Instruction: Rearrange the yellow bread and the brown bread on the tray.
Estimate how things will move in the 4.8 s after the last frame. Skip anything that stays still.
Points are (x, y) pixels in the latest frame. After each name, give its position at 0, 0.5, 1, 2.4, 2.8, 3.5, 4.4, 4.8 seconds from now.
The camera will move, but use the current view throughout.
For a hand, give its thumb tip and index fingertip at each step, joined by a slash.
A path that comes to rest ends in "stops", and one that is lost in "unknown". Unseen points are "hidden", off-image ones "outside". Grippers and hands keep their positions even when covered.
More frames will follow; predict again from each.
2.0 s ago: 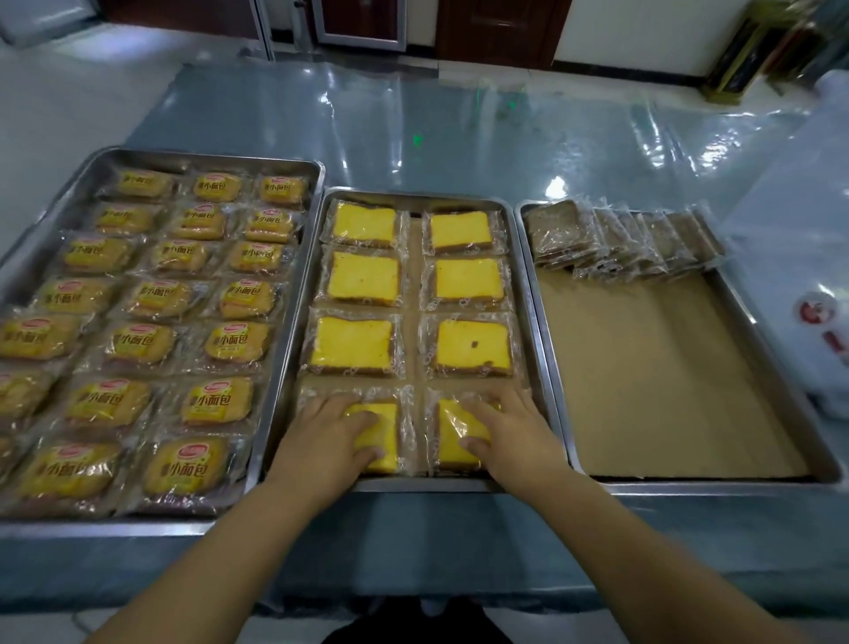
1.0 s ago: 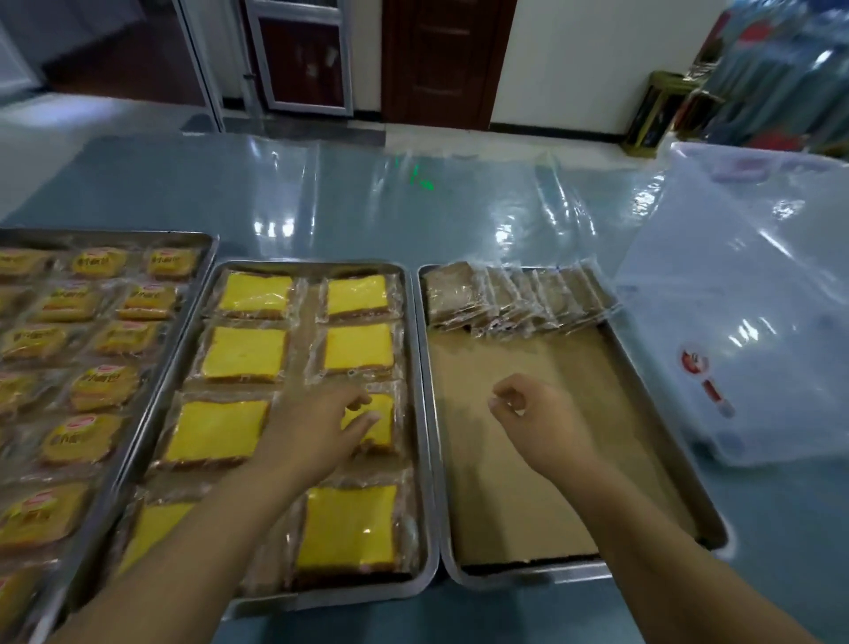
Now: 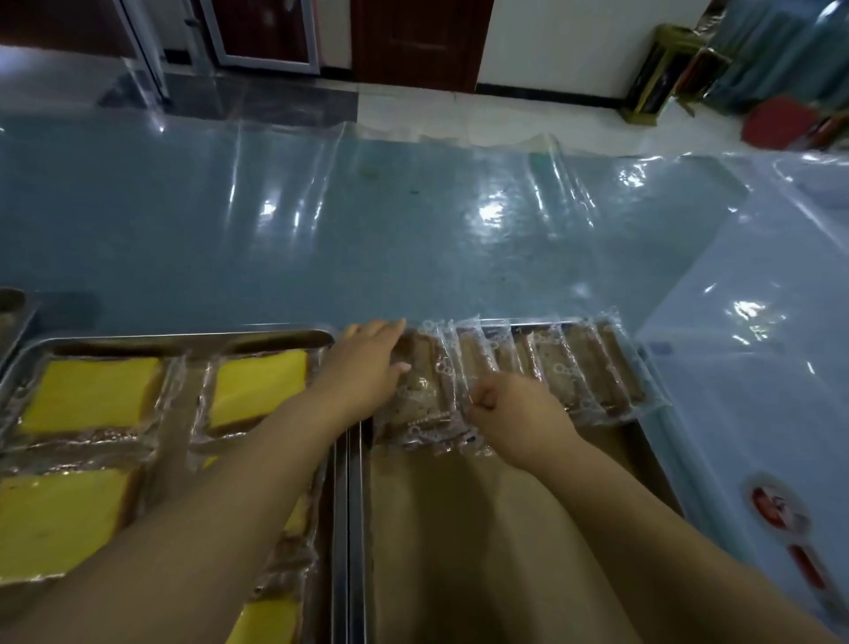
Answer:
wrapped brown bread slice: (414, 377) (432, 463) outside outside stops
wrapped brown bread slice: (470, 369) (493, 385) (594, 543) outside stops
wrapped brown bread slice: hidden hidden (469, 399) (469, 399) (468, 384) (450, 414) (477, 584) (463, 618)
wrapped brown bread slice: hidden hidden (513, 393) (513, 393) (513, 388) (498, 392) (603, 555) (618, 599)
left hand: (407, 356)/(401, 312) (419, 427)/(404, 432) outside/(439, 579) outside (438, 423)/(451, 388) (460, 423)/(430, 355) outside/(472, 587) outside/(510, 620)
right hand: (473, 403)/(468, 412) (570, 412)/(567, 420) (737, 572)/(709, 569) (641, 635)/(627, 569) (541, 428)/(544, 404) (520, 413)/(528, 398) (675, 606)/(642, 567) outside/(596, 600)

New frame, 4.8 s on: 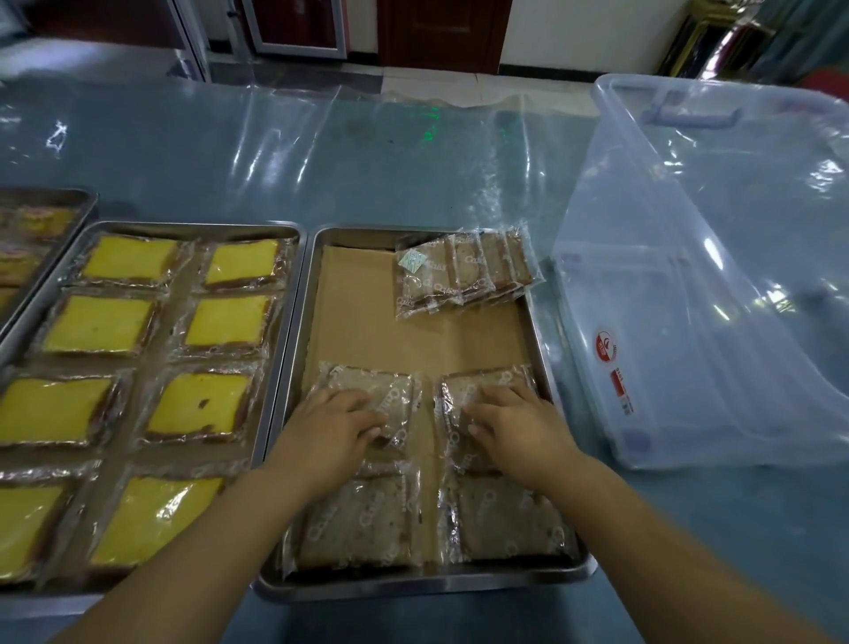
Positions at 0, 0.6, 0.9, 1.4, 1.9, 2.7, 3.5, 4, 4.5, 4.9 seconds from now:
wrapped brown bread slice: (427, 274) (427, 274) (426, 271) (430, 289) (395, 284) (363, 334) stops
wrapped brown bread slice: (466, 266) (466, 266) (464, 261) (463, 262) (454, 265) (407, 260) (394, 273) (387, 260) (370, 262) (363, 264)
wrapped brown bread slice: (496, 260) (496, 260) (496, 260) (496, 260) (496, 260) (496, 260) (496, 260) (496, 260) (496, 260) (476, 268)
left hand: (379, 419)/(391, 400) (389, 331)/(390, 327) (406, 267)/(410, 246) (412, 270)/(417, 252) (367, 289)/(362, 273) (360, 334)/(368, 334) (375, 302)/(393, 276) (366, 272)/(376, 257) (347, 248)/(329, 212) (376, 285)/(384, 275)
right hand: (471, 421)/(461, 402) (470, 313)/(476, 307) (479, 269)/(485, 262) (487, 282)/(483, 269) (481, 275)/(475, 259) (446, 278)/(421, 263) (455, 294)/(433, 266) (440, 293)/(422, 265) (411, 242)/(422, 235) (469, 267)/(469, 248)

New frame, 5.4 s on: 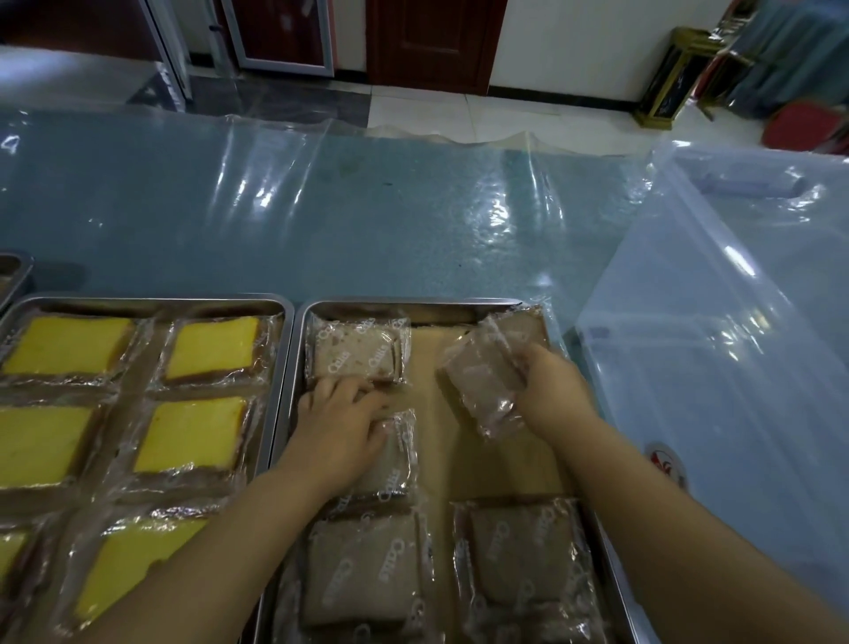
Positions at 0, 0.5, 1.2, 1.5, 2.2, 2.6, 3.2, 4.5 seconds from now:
wrapped brown bread slice: (537, 631) (537, 631) (537, 631) (537, 631) (537, 631) (537, 631) (537, 631) outside
wrapped brown bread slice: (367, 454) (366, 462) (361, 459) (361, 459) (361, 459) (357, 462) (359, 439) (362, 478)
wrapped brown bread slice: (486, 372) (500, 455) (500, 455) (500, 455) (500, 455) (501, 454) (498, 436) (513, 470)
wrapped brown bread slice: (527, 332) (517, 351) (475, 357) (469, 367) (480, 351) stops
left hand: (391, 422)/(392, 390) (400, 434)/(398, 406) (379, 373)/(377, 349) (395, 385)/(391, 356) (389, 384)/(388, 356) (394, 475)/(392, 450) (383, 473)/(380, 437) outside/(384, 636)
right hand: (529, 386)/(511, 361) (534, 391)/(527, 357) (526, 347)/(488, 319) (465, 381)/(455, 353) (464, 375)/(466, 346) (494, 465)/(485, 440) (490, 467)/(486, 440) outside/(529, 635)

